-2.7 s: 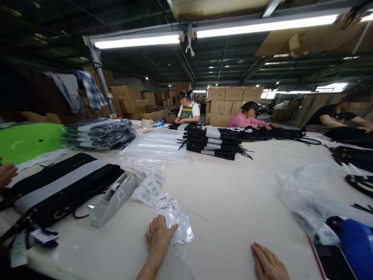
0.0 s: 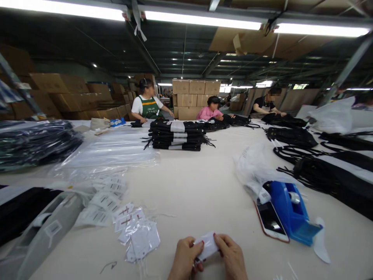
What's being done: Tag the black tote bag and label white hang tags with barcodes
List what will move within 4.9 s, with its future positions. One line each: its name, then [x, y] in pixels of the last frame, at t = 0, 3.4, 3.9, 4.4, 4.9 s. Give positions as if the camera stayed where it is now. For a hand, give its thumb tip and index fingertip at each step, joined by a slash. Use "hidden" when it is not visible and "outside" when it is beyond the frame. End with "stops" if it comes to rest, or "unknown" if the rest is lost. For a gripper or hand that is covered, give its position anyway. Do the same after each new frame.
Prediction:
strip of barcode stickers: hidden [237, 248] [237, 265] [236, 275] [238, 228]
left hand: [205, 238]/[201, 250] [246, 247]/[242, 239] [249, 275]/outside [240, 279]/outside [241, 234]/[237, 224]

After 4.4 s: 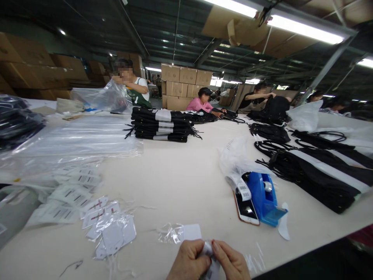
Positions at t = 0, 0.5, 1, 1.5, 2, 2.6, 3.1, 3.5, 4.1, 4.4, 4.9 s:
white hang tag in clear sleeve: [190, 233] [190, 233] [190, 233] [190, 233] [188, 233] [184, 232] [188, 231] [185, 232] [186, 234] [178, 232] [180, 234]
strip of barcode stickers: [210, 258] [216, 215] stops
white barcode sticker: hidden [239, 242] [227, 270] [207, 245] [203, 231] [190, 231] [192, 231] [192, 232] [191, 234] [182, 233] [183, 233]
left hand: [213, 263]/[212, 265] [218, 221]/[216, 211] [223, 255]/[226, 255] [202, 240]/[202, 241] [180, 233]/[186, 228] [183, 242]/[186, 247] [183, 245]/[190, 239] [182, 244]/[188, 245] [173, 241]/[175, 224] [175, 242]/[178, 227] [167, 238]/[175, 230]
right hand: [214, 241]/[208, 250] [238, 253]/[250, 224] [225, 271]/[230, 225] [224, 239]/[213, 230] [207, 227]/[209, 235] [195, 228]/[197, 237] [197, 229]/[199, 232] [190, 245]/[188, 229] [194, 247]/[196, 230] [189, 246]/[186, 229] [188, 239]/[185, 228]

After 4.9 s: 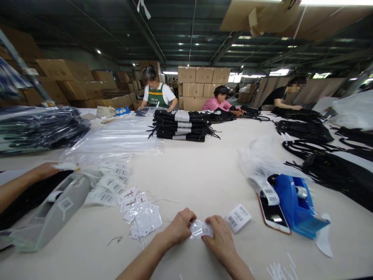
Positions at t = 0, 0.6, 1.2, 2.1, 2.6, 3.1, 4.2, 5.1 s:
white hang tag in clear sleeve: [201, 229] [203, 235] [203, 229] [237, 183] [241, 181] stops
white hang tag in clear sleeve: hidden [149, 220] [149, 220] [149, 220] [148, 220] [153, 216] [200, 244] [214, 242]
white barcode sticker: [204, 229] [205, 235] [205, 230] [237, 184] [240, 182] [240, 182] hidden hidden
left hand: [188, 231]/[196, 225] [191, 238]/[197, 229] [202, 234]/[205, 225] [159, 205]/[161, 201] [144, 223]/[141, 212] [151, 207]/[143, 212] [196, 237]/[194, 245] [212, 252]/[207, 264]
right hand: [209, 236]/[205, 225] [212, 237]/[209, 226] [208, 232]/[207, 225] [244, 183]/[244, 188] [222, 218]/[223, 214] unknown

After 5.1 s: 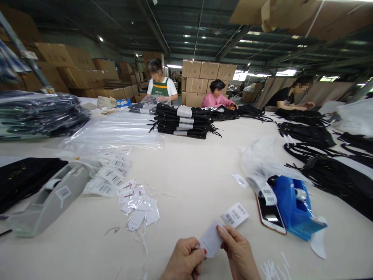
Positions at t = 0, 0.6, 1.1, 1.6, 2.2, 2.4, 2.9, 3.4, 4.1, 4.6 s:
strip of barcode stickers: [234, 215] [234, 215] [234, 215] [234, 215] [220, 222] [215, 234] [222, 252] [217, 246] [227, 240] [234, 213]
white barcode sticker: hidden hidden hidden hidden hidden hidden hidden hidden [240, 232] outside
left hand: [209, 248]/[203, 258] [209, 242]/[204, 251] [190, 231]/[190, 236] [201, 238]/[202, 239] [221, 235]/[221, 228] [224, 241]/[223, 238] [225, 253]/[225, 253] [221, 249]/[216, 256] [220, 247]/[219, 250] [227, 216]/[226, 211]
right hand: [219, 228]/[217, 235] [214, 237]/[211, 244] [223, 229]/[223, 238] [227, 228]/[230, 237] [222, 235]/[220, 237] [227, 244]/[226, 237] [223, 256]/[218, 239] [226, 247]/[219, 242] [246, 231]/[236, 223] [267, 243]/[255, 229]

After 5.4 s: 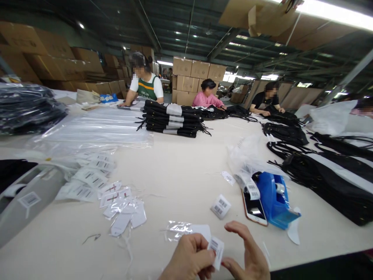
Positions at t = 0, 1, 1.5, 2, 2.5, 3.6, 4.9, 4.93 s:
white barcode sticker: [215, 252] [199, 252] [204, 231] [202, 235] [200, 233] [201, 233] [197, 234] [197, 234]
left hand: [219, 256]/[211, 258] [197, 243]/[200, 244] [199, 236]/[202, 232] [192, 239]/[194, 243] [192, 242]/[197, 239] [190, 242]/[197, 239] [180, 238]/[184, 224] [180, 238]/[183, 224]
right hand: [227, 254]/[231, 229] [204, 241]/[202, 247] [206, 238]/[205, 236] [205, 230]/[210, 236] [203, 230]/[207, 234] [206, 232]/[205, 230] [196, 244]/[202, 227] [194, 244]/[200, 227]

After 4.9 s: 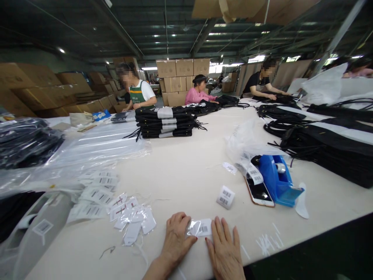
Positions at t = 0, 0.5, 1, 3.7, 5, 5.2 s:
white hang tag in clear sleeve: [201, 227] [191, 229] [196, 233] [230, 171] stops
white hang tag in clear sleeve: hidden hidden hidden [179, 233] [199, 233] [197, 238]
white barcode sticker: [205, 229] [192, 230] [198, 234] [230, 171] stops
left hand: [192, 236]/[193, 222] [186, 234]/[184, 223] [192, 243]/[189, 233] [168, 231]/[176, 239] [196, 243]/[199, 246] [195, 242]/[196, 252]
right hand: [206, 239]/[209, 222] [206, 232]/[205, 219] [200, 232]/[201, 232] [191, 224]/[187, 230] [196, 239]/[195, 246] [204, 229]/[202, 237]

